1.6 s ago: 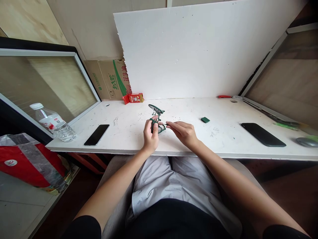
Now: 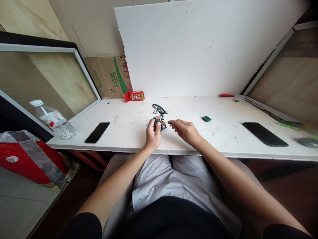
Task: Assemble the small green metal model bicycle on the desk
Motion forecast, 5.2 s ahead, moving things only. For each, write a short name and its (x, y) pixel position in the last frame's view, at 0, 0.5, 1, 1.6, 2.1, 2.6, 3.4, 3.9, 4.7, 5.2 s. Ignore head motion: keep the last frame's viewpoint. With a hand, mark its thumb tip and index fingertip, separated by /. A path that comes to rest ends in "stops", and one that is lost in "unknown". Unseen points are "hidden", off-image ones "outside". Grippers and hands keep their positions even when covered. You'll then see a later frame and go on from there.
small green metal model bicycle: (160, 118) (159, 118) (159, 118) (160, 118) (161, 118) (160, 119) (167, 124) (167, 124) (168, 122) (167, 126)
small black-handled screwdriver: (168, 122) (167, 124) (168, 123) (166, 124) (166, 124) (170, 117) (171, 128) stops
left hand: (160, 121)/(161, 118) (160, 120)/(161, 118) (160, 120)/(161, 117) (161, 120)/(164, 120) (161, 122)/(164, 119) (159, 117)/(162, 117) (165, 121)/(168, 123) (165, 123)/(166, 123) (164, 124)/(166, 120) (161, 121)/(166, 120)
right hand: (177, 126)/(168, 123) (168, 124)/(167, 130) (166, 124)/(167, 125) (167, 125)/(168, 127) (166, 124)/(171, 130) (173, 118)/(170, 120) (171, 126)/(167, 124) (172, 127)/(169, 129) (168, 127)/(167, 126) (166, 128)/(168, 127)

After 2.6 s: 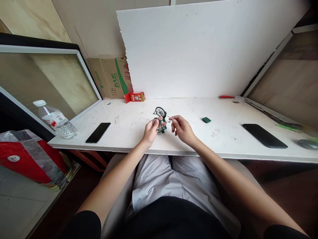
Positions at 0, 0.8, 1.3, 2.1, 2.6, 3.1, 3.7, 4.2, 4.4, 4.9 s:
small green metal model bicycle: (160, 120) (167, 124) (167, 124) (168, 122) (167, 126) (166, 129) (165, 131) stops
small black-handled screwdriver: (170, 118) (171, 128) (170, 130) (169, 131) (171, 131) (170, 134) (169, 131) (169, 131) (170, 131) (170, 134)
left hand: (159, 118)/(162, 118) (165, 122)/(168, 123) (165, 124)/(166, 124) (165, 124)/(166, 121) (161, 121)/(166, 121) (163, 124)/(165, 123) (164, 126)/(166, 127) (165, 127)/(166, 130) (166, 127)/(167, 130) (166, 124)/(165, 129)
right hand: (173, 119)/(170, 120) (171, 127)/(167, 124) (172, 127)/(169, 129) (168, 128)/(167, 127) (166, 128)/(168, 128) (165, 130)/(167, 128) (168, 128)/(167, 128) (168, 128)/(167, 128) (168, 128)/(167, 128) (167, 130)/(164, 126)

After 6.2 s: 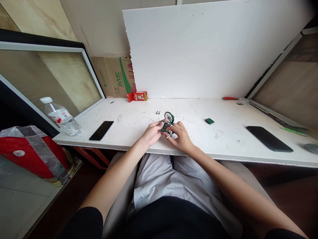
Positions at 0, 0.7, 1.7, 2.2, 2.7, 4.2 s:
small green metal model bicycle: (167, 125) (167, 126) (168, 125) (168, 128) (169, 131) (144, 118)
small black-handled screwdriver: (170, 135) (182, 125) (182, 122) (180, 122) hidden (184, 123)
left hand: (165, 123)/(168, 120) (166, 119)/(164, 119) (170, 125)/(167, 120) (169, 126)/(170, 123) (171, 130)/(170, 130) (144, 115)/(143, 115)
right hand: (165, 133)/(166, 133) (173, 124)/(176, 120) (175, 119)/(175, 119) (173, 120)/(175, 117) (175, 121)/(173, 120) (181, 123)/(181, 126)

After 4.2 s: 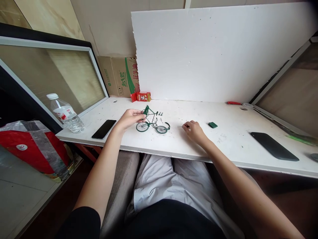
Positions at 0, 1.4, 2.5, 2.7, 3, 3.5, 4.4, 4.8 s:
small green metal model bicycle: (148, 119) (137, 116) (139, 116) (149, 116) (162, 119) (169, 122) (171, 125) (171, 126)
left hand: (148, 116)/(146, 116) (138, 113)/(137, 114) (141, 111)/(139, 112) (149, 111)/(147, 112) (163, 115)/(159, 114) (170, 120)/(167, 117) (172, 125)/(171, 120) (173, 125)/(171, 120)
right hand: (184, 126)/(183, 129) (152, 121)/(153, 121) (153, 113)/(153, 115) (160, 115)/(161, 117) (167, 118)/(167, 119) (172, 119)/(171, 119) (174, 122)/(171, 123) (173, 122)/(172, 123)

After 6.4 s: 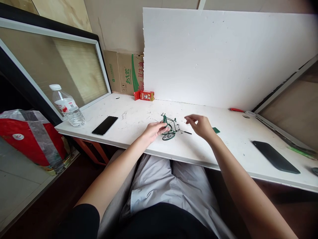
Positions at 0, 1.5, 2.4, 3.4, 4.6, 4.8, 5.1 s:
small green metal model bicycle: (169, 127) (176, 135) stops
small black-handled screwdriver: (186, 132) (182, 126) (181, 127) hidden hidden hidden hidden
left hand: (167, 124)/(166, 125) (176, 130)/(173, 130) (174, 130)/(173, 131) (175, 131)/(173, 132) (171, 131)/(172, 131) stops
right hand: (186, 118)/(184, 122) (186, 125)/(183, 126) (185, 126)/(182, 126) (179, 130)/(173, 132) (178, 132)/(172, 133) (177, 133)/(173, 134) (176, 135)/(177, 137)

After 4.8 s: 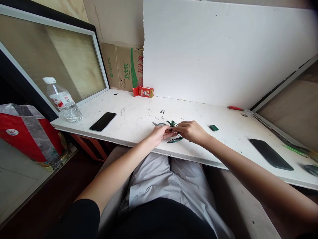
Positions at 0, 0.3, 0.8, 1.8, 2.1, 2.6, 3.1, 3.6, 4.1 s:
left hand: (172, 127)/(171, 128) (172, 128)/(171, 128) (174, 130)/(174, 131) stops
right hand: (177, 130)/(173, 131) (176, 131)/(177, 134) (176, 126)/(174, 128) (177, 128)/(175, 130) (177, 129)/(176, 131) (176, 128)/(177, 131) (176, 129)/(177, 131) (185, 116)/(179, 122) (185, 118)/(183, 121)

